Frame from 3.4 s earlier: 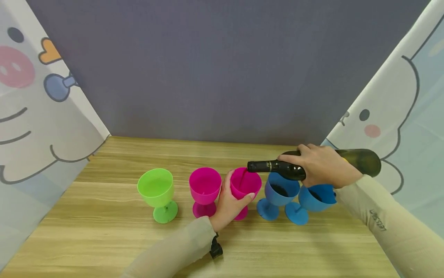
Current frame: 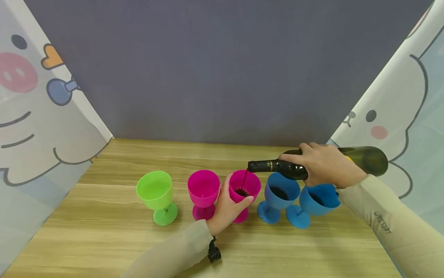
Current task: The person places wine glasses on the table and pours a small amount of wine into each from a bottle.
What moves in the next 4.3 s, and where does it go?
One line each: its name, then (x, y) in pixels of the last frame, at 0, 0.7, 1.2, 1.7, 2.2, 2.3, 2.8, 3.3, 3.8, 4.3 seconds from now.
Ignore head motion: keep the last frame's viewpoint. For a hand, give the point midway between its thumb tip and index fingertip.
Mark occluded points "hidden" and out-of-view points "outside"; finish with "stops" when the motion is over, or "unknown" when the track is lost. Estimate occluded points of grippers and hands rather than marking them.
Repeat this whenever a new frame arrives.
dark green wine bottle: (324, 163) (323, 163) (322, 162) (322, 162) (325, 162) (325, 162) (325, 161) (324, 160) (320, 159) (312, 160)
right hand: (295, 172) (294, 172) (293, 172) (293, 172) (295, 173) (295, 173) (296, 171) (295, 170) (293, 168) (287, 166)

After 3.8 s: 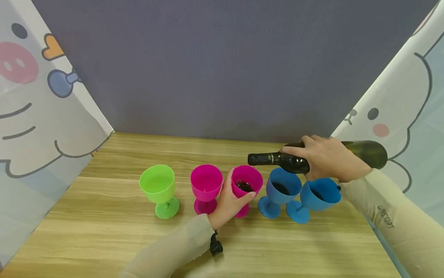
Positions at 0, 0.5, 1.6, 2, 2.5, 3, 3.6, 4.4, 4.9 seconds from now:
dark green wine bottle: (323, 156) (316, 158) (288, 153) (280, 152) (279, 153) (281, 151) (281, 152) (280, 148) (277, 148)
left hand: (244, 181) (240, 188) (214, 227) (195, 210) (197, 185) (201, 179) stops
right hand: (296, 165) (290, 163) (266, 157) (259, 158) (256, 162) (257, 162) (257, 163) (253, 159) (250, 159)

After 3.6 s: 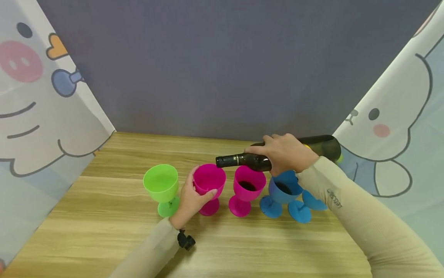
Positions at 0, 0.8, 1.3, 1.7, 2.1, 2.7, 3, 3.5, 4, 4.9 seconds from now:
dark green wine bottle: (284, 153) (282, 149) (279, 148) (281, 149) (282, 148) (283, 148) (284, 146) stops
right hand: (260, 163) (255, 159) (253, 160) (253, 160) (253, 159) (254, 159) (254, 158) (256, 157) (255, 157) (252, 156)

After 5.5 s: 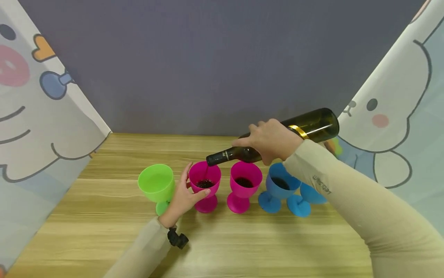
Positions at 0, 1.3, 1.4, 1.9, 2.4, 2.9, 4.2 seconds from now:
dark green wine bottle: (279, 138) (275, 139) (275, 139) (260, 138) (235, 136) (226, 136) (229, 139)
left hand: (198, 177) (194, 180) (192, 183) (162, 210) (114, 192) (133, 180) (152, 181)
right hand: (249, 153) (246, 152) (246, 152) (231, 152) (208, 149) (198, 150) (201, 157)

